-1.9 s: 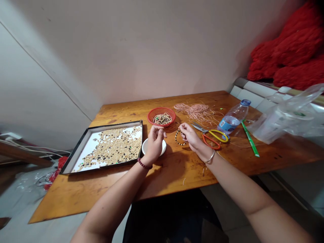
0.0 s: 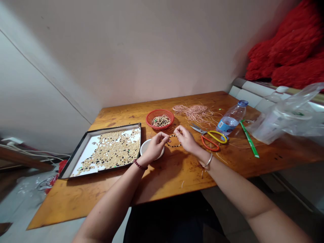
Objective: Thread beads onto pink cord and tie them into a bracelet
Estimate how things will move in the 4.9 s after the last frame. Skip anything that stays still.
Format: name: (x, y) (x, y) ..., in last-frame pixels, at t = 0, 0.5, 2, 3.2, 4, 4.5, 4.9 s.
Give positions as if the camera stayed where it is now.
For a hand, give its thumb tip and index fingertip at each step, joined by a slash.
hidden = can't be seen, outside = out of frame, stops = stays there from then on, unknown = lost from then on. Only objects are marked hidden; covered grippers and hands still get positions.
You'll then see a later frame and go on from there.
black and cream beaded bracelet: (174, 140) (178, 137) (168, 145) (169, 145) (172, 139) (170, 141) (174, 141)
left hand: (170, 137)/(169, 139) (163, 131)/(162, 133) (166, 137)/(165, 136) (165, 138)/(164, 136) (170, 140)/(165, 135) (170, 137)/(170, 140) (169, 138)/(169, 140)
right hand: (174, 130)/(176, 134) (181, 127)/(180, 128) (172, 136)/(176, 145) (173, 134)/(176, 143) (176, 129)/(173, 137) (176, 128)/(175, 135) (173, 131)/(170, 136)

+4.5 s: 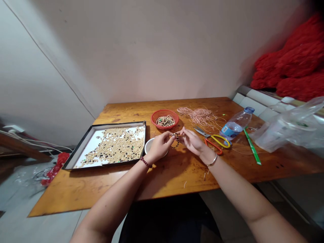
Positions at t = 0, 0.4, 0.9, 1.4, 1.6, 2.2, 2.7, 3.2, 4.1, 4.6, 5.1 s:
black and cream beaded bracelet: (176, 140) (179, 141) (180, 144) (178, 142) (178, 143) (181, 143) (185, 138) (183, 138) (183, 138) (182, 139) (184, 131)
left hand: (176, 137)/(175, 139) (175, 137)/(175, 139) (176, 138)/(175, 138) (174, 137)/(174, 137) (173, 137)/(173, 137) (171, 134)/(170, 136) (159, 127)/(158, 129) (175, 137)/(176, 135) (177, 139)/(178, 140) (177, 139)/(179, 139) (185, 156)/(182, 154)
right hand: (183, 128)/(181, 135) (179, 130)/(176, 135) (176, 134)/(178, 141) (176, 133)/(179, 140) (177, 133)/(179, 140) (177, 134)/(178, 141) (187, 130)/(192, 135) (183, 129)/(188, 137) (185, 132)/(182, 134) (180, 136)/(176, 134) (178, 127)/(177, 127)

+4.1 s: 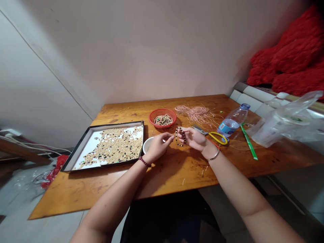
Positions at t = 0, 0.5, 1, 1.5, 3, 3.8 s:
black and cream beaded bracelet: (180, 136) (179, 138) (181, 130) (159, 117) hidden hidden
left hand: (175, 137)/(176, 139) (175, 138)/(176, 138) (183, 154)/(180, 152) (182, 157)/(186, 151) stops
right hand: (182, 131)/(180, 133) (177, 134)/(173, 133) (175, 126)/(174, 126) (158, 118)/(159, 117) unknown

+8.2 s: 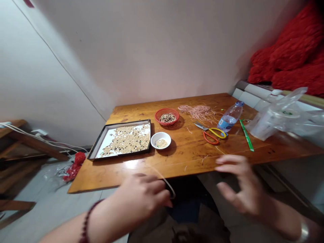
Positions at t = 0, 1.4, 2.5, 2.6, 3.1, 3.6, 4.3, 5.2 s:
single strand of pink cord: (166, 182) (183, 144) (184, 147) (183, 146) (183, 146) (182, 149) (182, 147) (185, 151)
left hand: (161, 195)/(156, 196) (158, 129)/(155, 128) (165, 125)/(164, 127) (168, 124)/(167, 127) (159, 137)/(157, 138) (160, 141)/(159, 142) (160, 135)/(160, 136) (163, 137)/(163, 138)

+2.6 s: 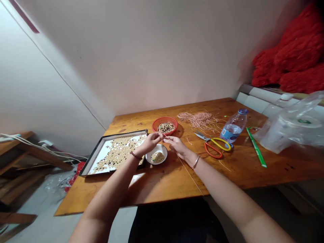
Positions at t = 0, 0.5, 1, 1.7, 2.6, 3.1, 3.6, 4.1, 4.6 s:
single strand of pink cord: (181, 162) (181, 162) (180, 165) (179, 164) (183, 169) stops
left hand: (164, 136)/(164, 140) (156, 150)/(154, 151) (157, 155)/(156, 155) (156, 149)/(156, 149) (158, 151)/(159, 152) stops
right hand: (164, 140)/(163, 140) (164, 140)/(165, 142) (161, 147)/(162, 149) (163, 152)/(167, 153) (164, 156)/(167, 157) stops

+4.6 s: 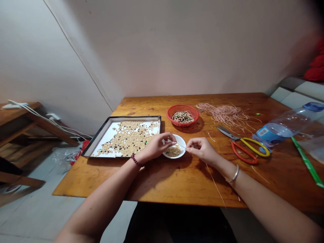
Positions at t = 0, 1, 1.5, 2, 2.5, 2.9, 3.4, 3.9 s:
left hand: (176, 143)/(175, 144) (175, 143)/(174, 140) (174, 140)/(175, 140) (175, 139)/(174, 139) (168, 133)/(169, 132) (143, 136)/(145, 137) (145, 140)/(146, 141) (151, 143)/(152, 144)
right hand: (185, 150)/(188, 151) (182, 145)/(181, 148) (182, 144)/(182, 147) (186, 140)/(185, 143) (182, 146)/(181, 148) (184, 144)/(183, 147) stops

